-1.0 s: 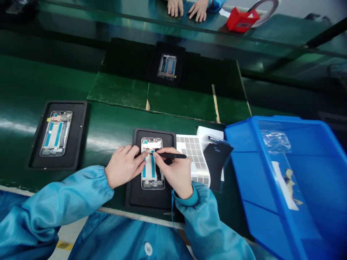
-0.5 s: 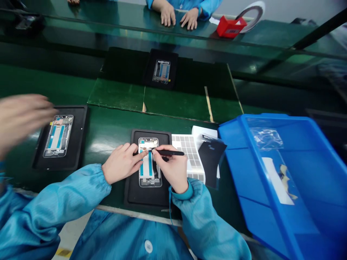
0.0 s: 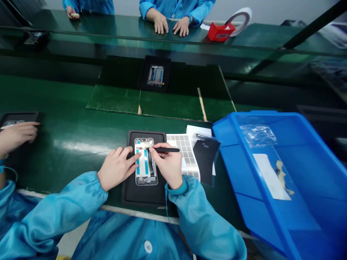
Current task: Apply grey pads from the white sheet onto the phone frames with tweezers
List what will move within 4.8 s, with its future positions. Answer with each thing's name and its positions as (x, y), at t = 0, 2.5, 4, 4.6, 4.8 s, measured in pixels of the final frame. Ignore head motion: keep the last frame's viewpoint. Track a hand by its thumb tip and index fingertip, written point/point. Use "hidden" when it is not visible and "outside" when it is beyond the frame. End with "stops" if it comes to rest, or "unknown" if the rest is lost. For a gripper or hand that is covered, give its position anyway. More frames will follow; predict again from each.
black tweezers: (164, 149) (157, 158) (253, 217) (214, 164) (194, 145)
black tray with phone frame: (155, 74) (161, 69) (140, 149) (137, 153) (137, 153)
left hand: (136, 163)/(140, 153) (146, 81)/(137, 87) (122, 120)/(130, 116) (163, 138)/(166, 134) (172, 166)/(170, 146)
right hand: (152, 148)/(153, 147) (150, 155)/(149, 154) (211, 193)/(222, 194) (195, 160)/(198, 156) (180, 148)/(182, 145)

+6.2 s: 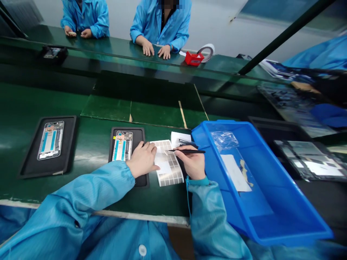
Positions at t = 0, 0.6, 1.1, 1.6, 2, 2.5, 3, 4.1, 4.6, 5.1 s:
black tweezers: (188, 151) (173, 167) (170, 169) (172, 168) (157, 155) (150, 152) (154, 162) (145, 154) stops
small grey pad: (169, 151) (149, 169) (144, 169) (146, 167) (135, 157) (130, 155) (133, 166) (128, 155) stops
left hand: (160, 167)/(157, 149) (146, 166)/(147, 168) (141, 166)/(143, 168) (124, 148)/(124, 149) (118, 148)/(112, 150) (117, 152)/(114, 155) (121, 166)/(118, 171) (122, 158)/(124, 159) stops
right hand: (175, 150)/(178, 148) (159, 167)/(163, 165) (154, 170)/(157, 167) (156, 166)/(160, 164) (143, 154)/(146, 154) (138, 151)/(142, 150) (139, 162)/(143, 161) (133, 154)/(136, 154) stops

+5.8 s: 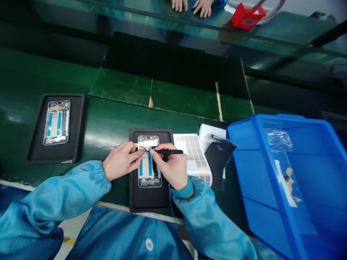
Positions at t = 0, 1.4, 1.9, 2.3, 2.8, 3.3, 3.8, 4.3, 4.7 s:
black tweezers: (166, 152) (168, 150) (169, 149) (181, 154) (265, 204) (270, 184) (265, 170) (263, 169) (266, 170)
left hand: (141, 157)/(144, 151) (140, 162)/(143, 152) (141, 163)/(144, 151) (138, 167)/(141, 154) (211, 150)/(215, 139) (224, 147)/(223, 143) (227, 150)/(224, 148) stops
right hand: (152, 151)/(156, 150) (155, 149)/(158, 147) (157, 149)/(159, 147) (163, 154)/(166, 151) (241, 191)/(244, 187) (249, 170)/(254, 167) (248, 160)/(253, 157) stops

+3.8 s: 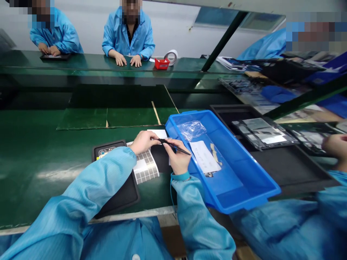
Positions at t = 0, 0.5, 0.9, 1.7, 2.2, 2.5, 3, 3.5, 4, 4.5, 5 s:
black tweezers: (175, 147) (174, 147) (175, 146) (124, 149) (119, 147) (120, 148) (120, 148) (120, 149) (120, 149) (123, 147) (123, 147)
left hand: (160, 142)/(159, 142) (160, 142)/(159, 142) (160, 142)/(160, 142) (98, 156)/(102, 155) (101, 161)/(105, 156) (102, 161)/(105, 156) (101, 161)/(105, 155) (102, 161)/(105, 155) (102, 162)/(105, 156) (102, 164)/(106, 158) (100, 162)/(103, 155)
right hand: (166, 144)/(167, 141) (165, 143)/(167, 141) (166, 143)/(168, 141) (112, 153)/(116, 152) (108, 151)/(112, 151) (108, 151)/(113, 151) (109, 152)/(113, 152) (109, 152)/(113, 152) (109, 152)/(112, 152) (112, 149)/(115, 149) (113, 149)/(116, 148)

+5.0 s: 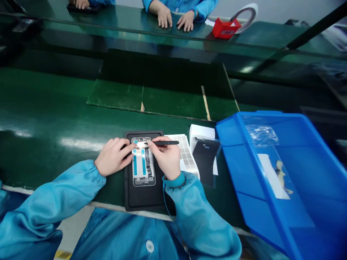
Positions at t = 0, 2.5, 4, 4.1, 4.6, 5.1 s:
black tweezers: (163, 143) (167, 184) (142, 149) (142, 150) (141, 149) (140, 147)
left hand: (132, 154)/(135, 146) (169, 160)/(176, 157) (132, 118)/(145, 126) stops
right hand: (150, 142)/(152, 141) (158, 174)/(153, 168) (135, 146)/(134, 144) (138, 145)/(134, 144) (137, 147)/(132, 144) (128, 149)/(133, 146)

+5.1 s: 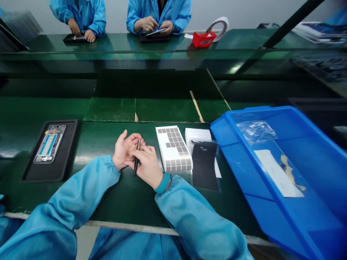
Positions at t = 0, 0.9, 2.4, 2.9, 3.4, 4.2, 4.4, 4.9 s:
black tweezers: (137, 157) (137, 157) (143, 144) (145, 144) (148, 149) (150, 153) (149, 152) (145, 147)
right hand: (125, 160)/(130, 158) (136, 159)/(129, 156) (143, 152)/(144, 140) (144, 150)/(141, 148) (147, 148)/(143, 150) (148, 150)/(142, 150) (147, 149)/(141, 148) (149, 147)/(144, 142)

